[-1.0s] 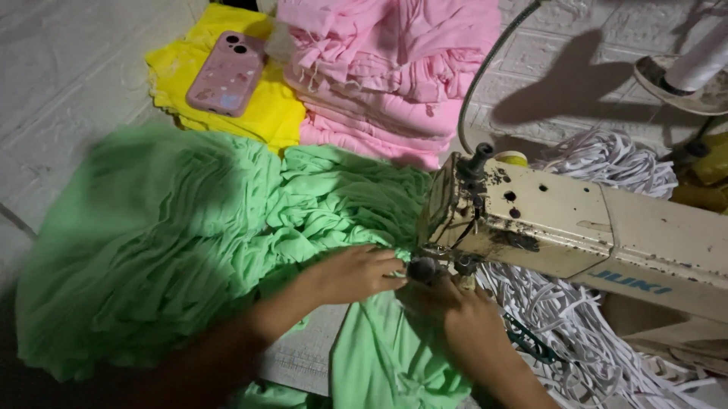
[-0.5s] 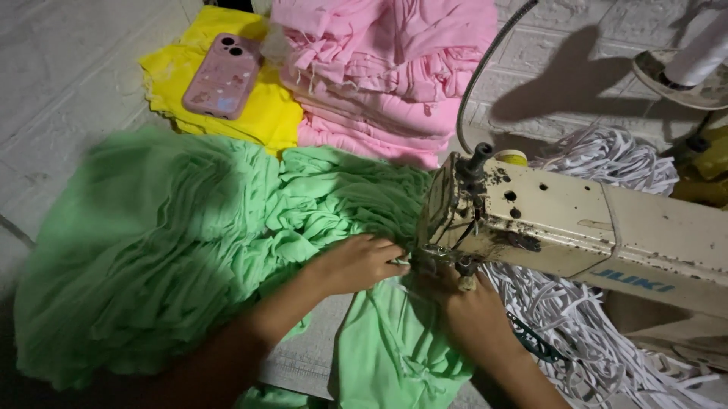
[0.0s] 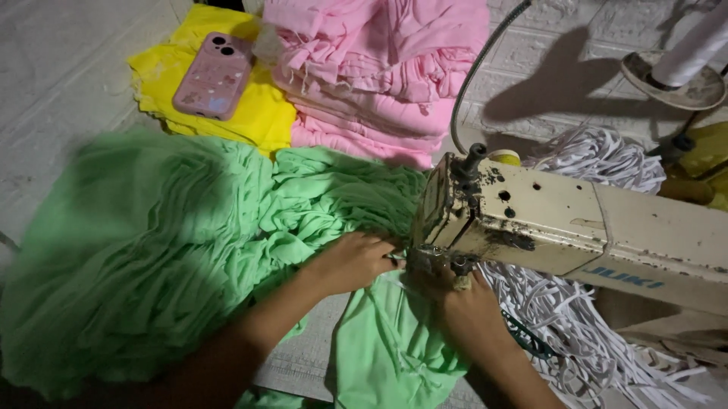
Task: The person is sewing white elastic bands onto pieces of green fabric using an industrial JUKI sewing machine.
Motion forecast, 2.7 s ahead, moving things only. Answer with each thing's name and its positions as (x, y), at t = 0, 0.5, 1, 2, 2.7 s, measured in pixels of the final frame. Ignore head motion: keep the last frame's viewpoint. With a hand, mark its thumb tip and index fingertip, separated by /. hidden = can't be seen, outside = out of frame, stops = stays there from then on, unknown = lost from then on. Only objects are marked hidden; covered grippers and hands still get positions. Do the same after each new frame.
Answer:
green fabric piece: (392, 341) (414, 343) (423, 344) (422, 348) (421, 354)
left hand: (383, 260)/(395, 263) (428, 304)/(414, 266) (443, 319)/(421, 266) (444, 336)/(420, 276) (432, 359)/(421, 293)
right hand: (453, 307)/(458, 323) (515, 323)/(506, 297) (672, 382)/(677, 346) (632, 374)/(684, 348) (626, 371)/(682, 346)

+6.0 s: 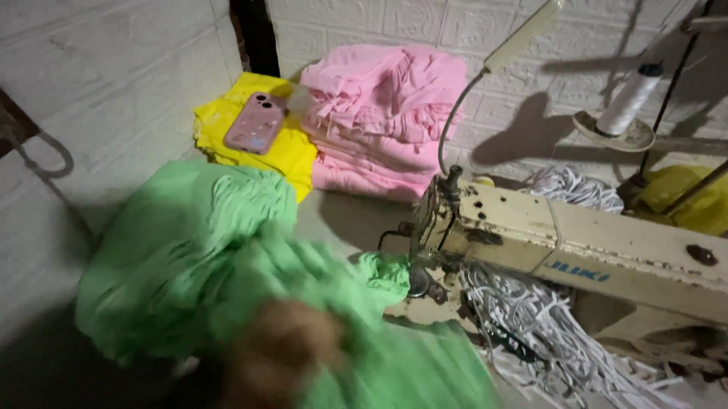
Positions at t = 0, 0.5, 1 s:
green fabric piece: (381, 284) (361, 274) (348, 267)

